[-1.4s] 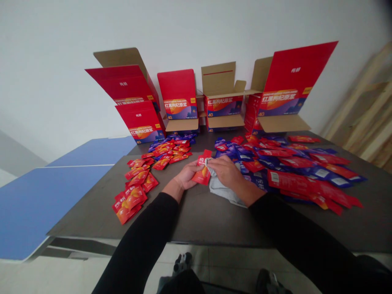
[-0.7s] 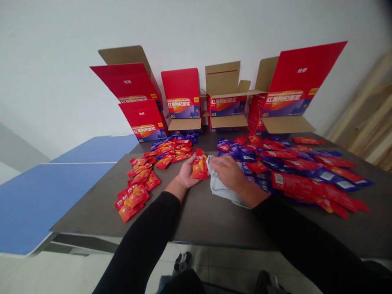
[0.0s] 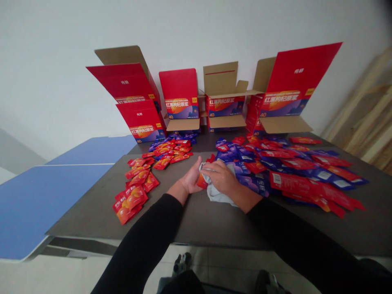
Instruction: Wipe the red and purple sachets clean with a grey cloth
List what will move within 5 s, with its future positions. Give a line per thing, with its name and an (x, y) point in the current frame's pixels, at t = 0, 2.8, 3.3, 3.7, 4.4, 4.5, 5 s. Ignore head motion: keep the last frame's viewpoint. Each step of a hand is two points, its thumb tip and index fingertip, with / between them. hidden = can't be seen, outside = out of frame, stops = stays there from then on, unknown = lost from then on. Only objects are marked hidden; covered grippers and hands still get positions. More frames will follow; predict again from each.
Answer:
red sachet: hidden hidden (183, 158) (186, 160) (193, 165) (195, 166) (202, 167)
left hand: (202, 157)/(210, 168) (182, 161)/(181, 161) (187, 160)/(179, 159) (186, 167)/(185, 164) (188, 156)/(200, 158) (190, 157)/(202, 161) (199, 161)/(207, 165)
right hand: (207, 174)/(198, 173) (217, 165)/(209, 161) (217, 165)/(209, 162) (217, 165)/(209, 161) (215, 164)/(208, 161) (212, 169)/(203, 165) (203, 182)/(196, 182)

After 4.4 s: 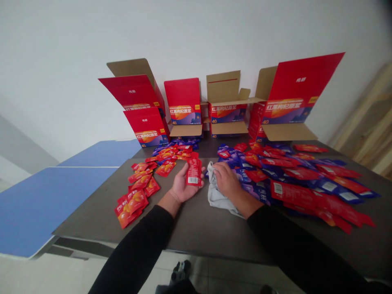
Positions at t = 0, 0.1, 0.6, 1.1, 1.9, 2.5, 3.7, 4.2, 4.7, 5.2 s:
grey cloth: (218, 193) (217, 195) (219, 198) (220, 196) (215, 198) (214, 200) (221, 191) (217, 200) (220, 198) (224, 194)
red sachet: (194, 171) (195, 172) (203, 174) (205, 180) (197, 174) (204, 181) (195, 171) (197, 173) (204, 173) (204, 182)
left hand: (189, 162)/(201, 165) (191, 163)/(202, 167) (200, 167)/(208, 171) (205, 173)/(210, 174) (194, 163)/(205, 168) (208, 174)/(208, 178) (196, 167)/(197, 163) (195, 164)/(205, 166) (204, 173)/(208, 164) (205, 176)/(211, 169)
right hand: (216, 170)/(209, 167) (212, 175)/(204, 172) (203, 188)/(196, 188) (212, 176)/(203, 173) (206, 185)/(197, 183) (205, 183)/(195, 183) (218, 167)/(217, 163) (206, 186)/(200, 182) (208, 184)/(200, 186) (218, 173)/(208, 171)

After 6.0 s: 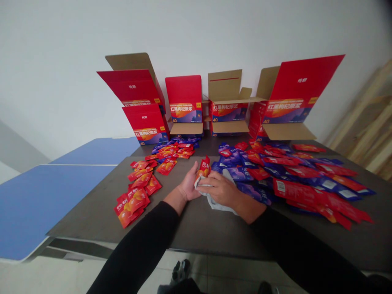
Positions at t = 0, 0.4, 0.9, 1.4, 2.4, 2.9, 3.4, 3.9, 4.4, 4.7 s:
red sachet: (204, 171) (207, 178) (207, 182) (199, 173) hidden (233, 155) stops
left hand: (200, 163)/(210, 173) (202, 163)/(213, 176) (215, 184)/(215, 180) (200, 176)/(206, 168) (231, 152)/(231, 149) unknown
right hand: (203, 191)/(195, 192) (208, 180)/(200, 180) (220, 170)/(210, 165) (221, 169)/(213, 164) (209, 180)/(203, 179) stops

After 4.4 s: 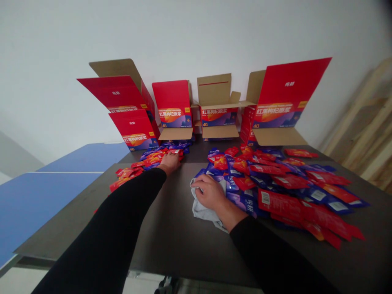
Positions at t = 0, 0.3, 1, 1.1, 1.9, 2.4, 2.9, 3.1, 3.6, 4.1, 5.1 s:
grey cloth: (203, 207) (203, 207) (204, 207) (204, 206) (204, 205) (204, 204) (205, 207) (206, 209) (206, 206) (210, 203) (209, 206)
red sachet: hidden hidden (177, 157) (179, 165) (181, 179) (183, 183) (188, 181) (191, 186) stops
left hand: (179, 162)/(178, 157) (178, 159)/(179, 160) (177, 157)/(178, 159) (176, 163)/(178, 164) (186, 186)/(178, 179) (179, 177)/(189, 178) (186, 175)/(195, 180) (187, 176)/(194, 182) (192, 183)/(198, 179) (190, 181)/(198, 177) (189, 181)/(195, 176)
right hand: (197, 189)/(190, 188) (197, 189)/(190, 188) (198, 188)/(190, 186) (198, 188)/(190, 186) (199, 188)/(191, 186) (199, 182)/(193, 174) (190, 197)/(180, 195) (192, 191)/(184, 187) (197, 183)/(190, 177) (211, 175)/(203, 167) (204, 183)/(193, 181)

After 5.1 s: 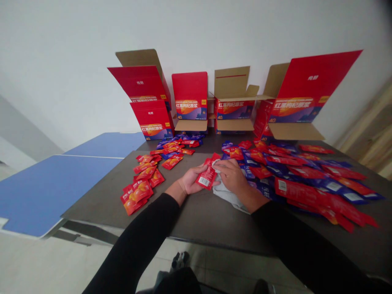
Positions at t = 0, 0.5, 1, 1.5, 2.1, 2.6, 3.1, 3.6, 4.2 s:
grey cloth: (226, 190) (220, 190) (217, 195) (221, 189) (225, 185) (223, 186) (222, 193) (225, 189) (220, 187)
red sachet: (209, 172) (201, 168) (208, 171) (209, 177) (202, 166) (200, 163) (207, 164) (208, 176) (205, 176)
left hand: (208, 167)/(213, 163) (200, 158)/(209, 162) (202, 159)/(212, 172) (206, 161)/(217, 175) (201, 162)/(208, 161) (201, 161)/(202, 154) (207, 162)/(210, 159) (209, 166)/(215, 165) (206, 161)/(213, 167)
right hand: (221, 170)/(211, 168) (215, 175)/(206, 172) (208, 181)/(199, 181) (221, 169)/(212, 163) (227, 163)/(223, 156) (221, 167)/(216, 162) (211, 184)/(199, 181) (218, 170)/(209, 165) (214, 176)/(206, 171)

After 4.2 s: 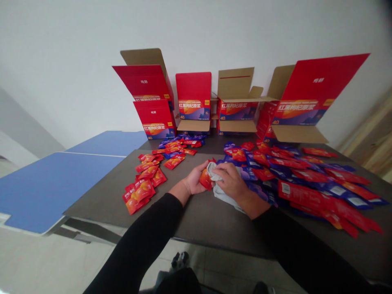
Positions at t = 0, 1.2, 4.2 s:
left hand: (208, 162)/(216, 168) (215, 183)/(220, 172) (193, 154)/(192, 153)
right hand: (217, 176)/(209, 172) (225, 168)/(218, 159) (218, 175)/(209, 169)

